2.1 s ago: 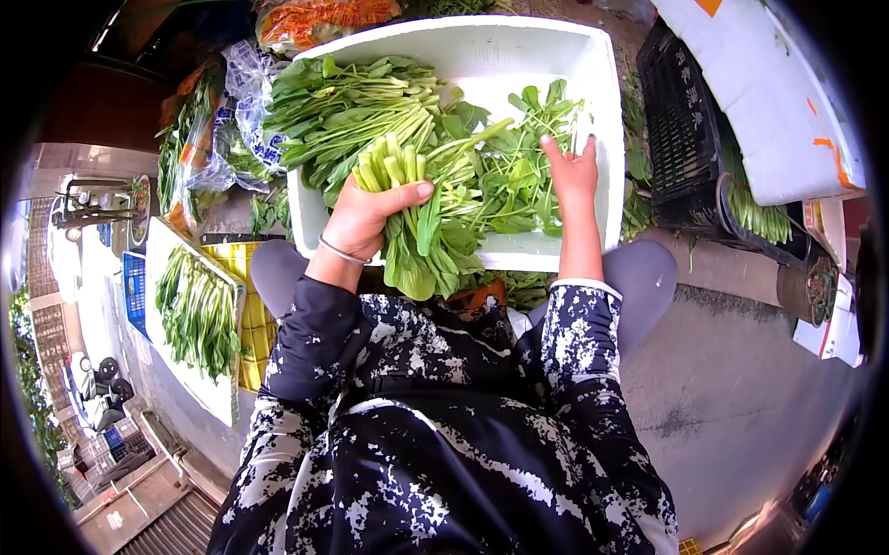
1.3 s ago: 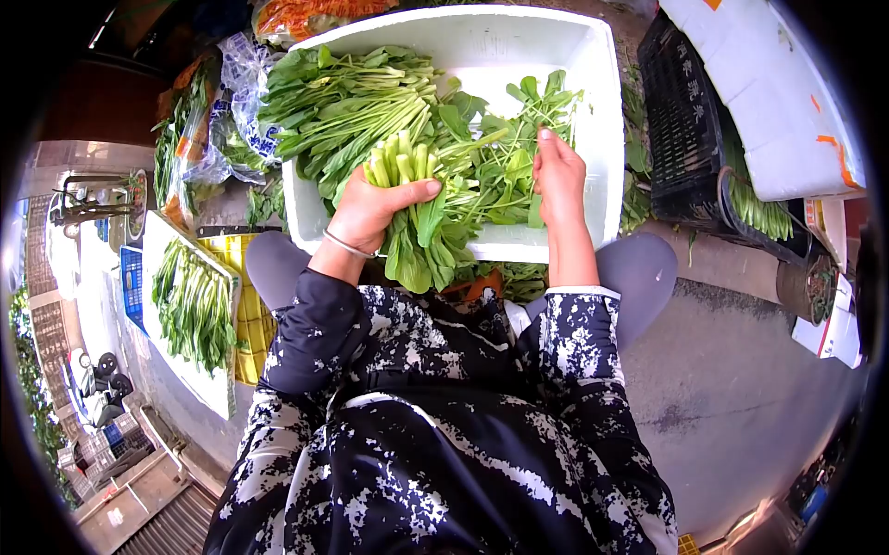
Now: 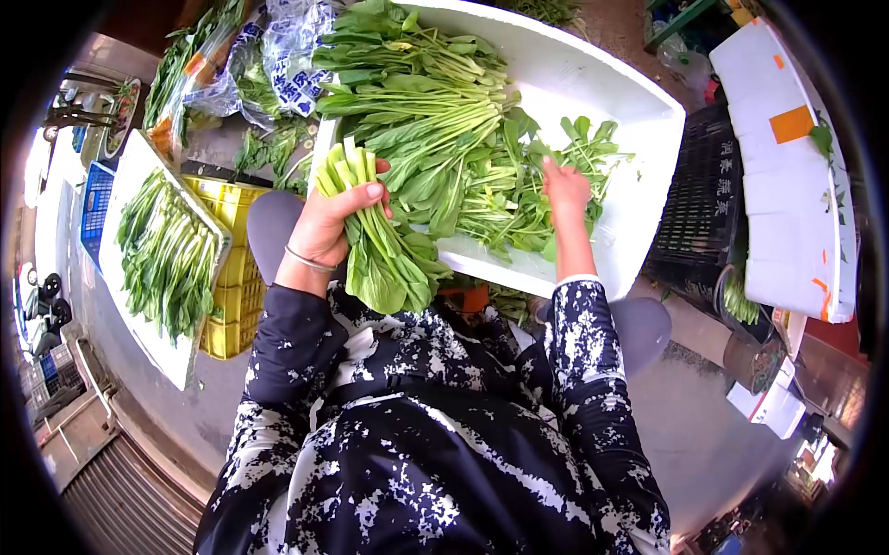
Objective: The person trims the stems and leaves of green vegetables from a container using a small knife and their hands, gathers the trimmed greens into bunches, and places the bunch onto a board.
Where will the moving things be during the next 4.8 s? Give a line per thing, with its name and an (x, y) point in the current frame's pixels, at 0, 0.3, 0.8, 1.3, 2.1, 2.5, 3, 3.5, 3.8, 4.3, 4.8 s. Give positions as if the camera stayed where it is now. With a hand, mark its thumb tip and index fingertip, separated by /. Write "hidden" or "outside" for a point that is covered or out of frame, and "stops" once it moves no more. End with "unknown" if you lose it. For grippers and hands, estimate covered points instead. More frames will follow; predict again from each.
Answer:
small knife with orange handle: hidden hidden hidden (519, 154) (572, 214) (604, 257) hidden hidden hidden hidden hidden
thick bunch of leafy greens: (372, 229) (359, 222) (334, 228) (351, 215) (514, 258) (548, 259) (548, 254) (535, 254) (530, 257) (519, 264) (519, 274)
left hand: (377, 187)/(380, 165) (365, 184)/(367, 169) (336, 189)/(340, 175) (375, 212)/(376, 188) (518, 299)/(533, 271) (540, 297)/(556, 276) (534, 288)/(552, 266) (519, 286)/(534, 264) (510, 287)/(526, 265) (514, 300)/(531, 272) (523, 299)/(547, 267)
right hand: (547, 165)/(550, 172) (503, 101)/(506, 121) (483, 115)/(490, 125) (481, 148)/(494, 138) (634, 213)/(599, 192) (608, 274)/(608, 219) (605, 245)/(593, 218) (591, 257)/(582, 221) (597, 230)/(589, 207) (586, 276)/(578, 231) (585, 264)/(599, 233)

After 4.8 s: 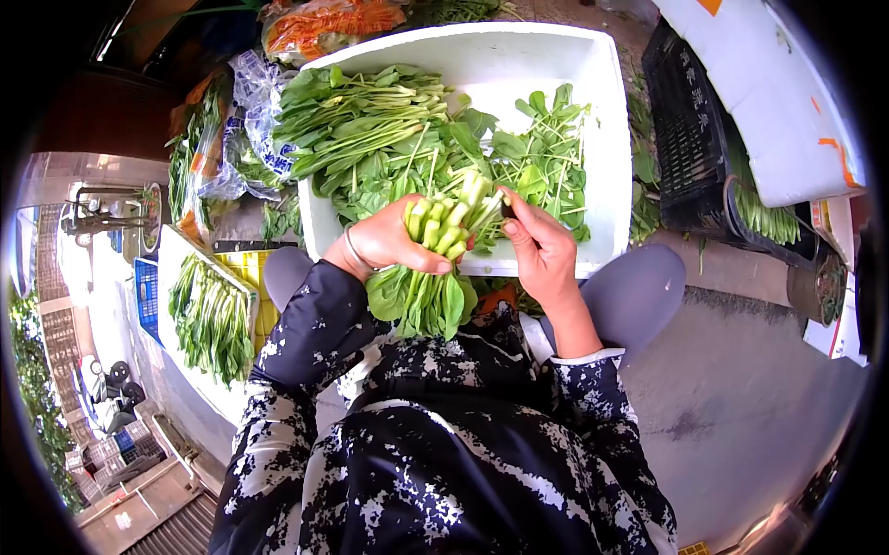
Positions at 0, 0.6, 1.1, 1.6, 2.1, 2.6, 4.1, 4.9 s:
small knife with orange handle: hidden (497, 196) (434, 189) (401, 205) (311, 160) (418, 173) hidden (497, 169)
thick bunch of leafy greens: (436, 253) (416, 280) (398, 281) (389, 295) (301, 276) (144, 313) hidden hidden
left hand: (445, 274)/(469, 238) (429, 286)/(451, 246) (409, 252)/(419, 209) (394, 274)/(400, 247) (291, 248)/(289, 195) (151, 279)/(148, 271) (219, 239)/(202, 225) (392, 139)/(384, 130)
right hand: (506, 222)/(508, 187) (459, 192)/(461, 204) (405, 187)/(405, 189) (364, 218)/(377, 200) (274, 168)/(297, 131) (390, 182)/(399, 173) (508, 196)/(523, 186) (497, 177)/(495, 164)

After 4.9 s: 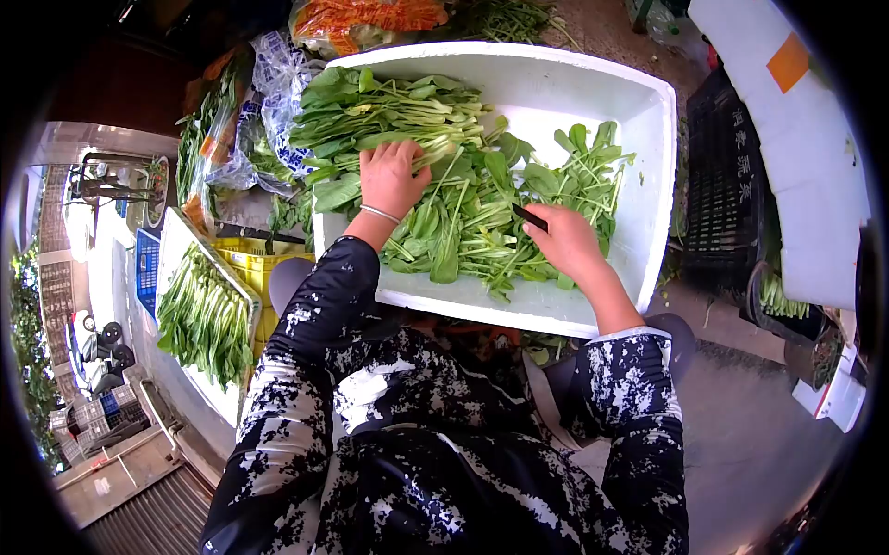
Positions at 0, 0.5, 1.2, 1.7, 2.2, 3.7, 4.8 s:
small knife with orange handle: (532, 219) (537, 219) (562, 225) (562, 225) (563, 225) (571, 223) (581, 217)
slim bunch of leafy greens: hidden (449, 202) (477, 239) (483, 246) (472, 242) (384, 197) (428, 222)
left hand: (422, 166)/(415, 155) (472, 201)/(449, 182) (517, 206)/(515, 196) (516, 206)/(517, 202) (511, 208)/(509, 206) (422, 179)/(414, 175) (467, 186)/(458, 186)
right hand: (531, 229)/(531, 212) (520, 203)/(507, 195) (554, 190)/(535, 203) (550, 202)/(535, 207) (560, 184)/(540, 165) (566, 173)/(547, 176) (587, 167)/(567, 163)

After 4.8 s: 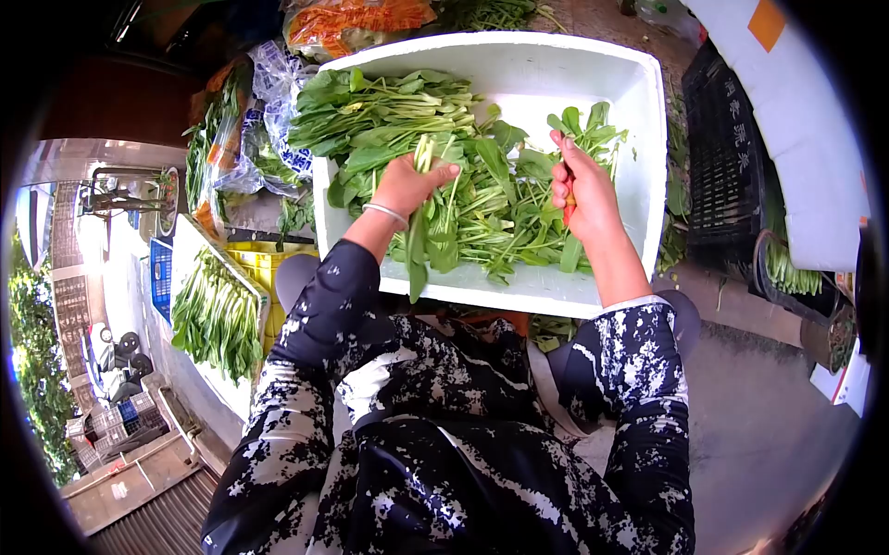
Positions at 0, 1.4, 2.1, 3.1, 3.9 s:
small knife with orange handle: (568, 191) (563, 180) (562, 186) (539, 176) hidden
slim bunch of leafy greens: (420, 208) (362, 159) (367, 157) (454, 221) (464, 200)
left hand: (454, 171)/(447, 172) (426, 132)/(413, 118) (429, 140)/(422, 123) (477, 190)/(471, 178) (480, 201)/(461, 188)
right hand: (569, 141)/(550, 140) (561, 141)/(540, 147) (557, 143)/(538, 149) (508, 187)/(504, 166) (523, 168)/(530, 172)

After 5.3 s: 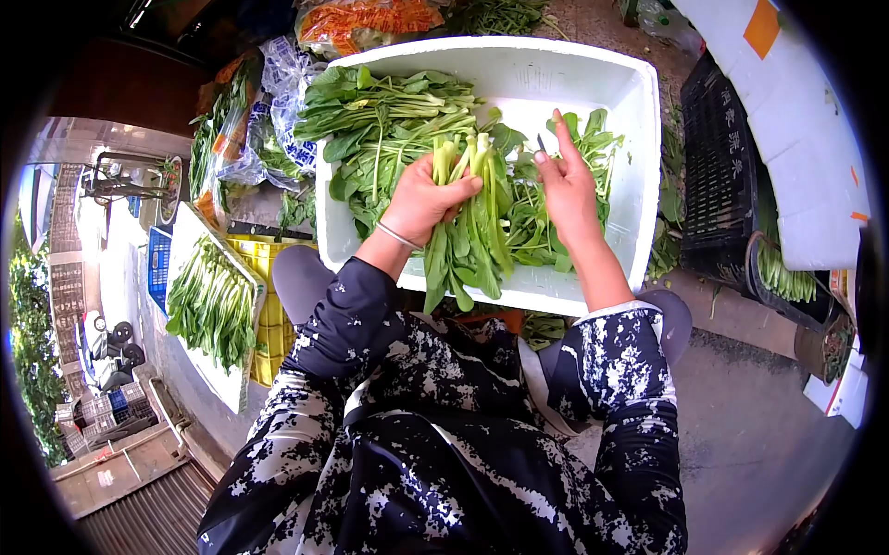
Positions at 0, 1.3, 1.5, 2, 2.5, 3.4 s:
small knife with orange handle: (543, 148) (548, 174) (547, 175) (540, 172) (530, 211) hidden
slim bunch of leafy greens: (463, 219) (462, 246) (458, 241) (455, 241) (447, 242) (452, 233)
left hand: (475, 181)/(469, 171) (484, 215)/(493, 187) (472, 205)/(481, 189) (483, 213)/(488, 184) (469, 198)/(479, 182) (481, 190)/(485, 178)
right hand: (534, 155)/(534, 130) (515, 170)/(504, 164) (515, 171)/(504, 165) (503, 177)/(497, 173) (508, 172)/(484, 173) (532, 153)/(529, 137)

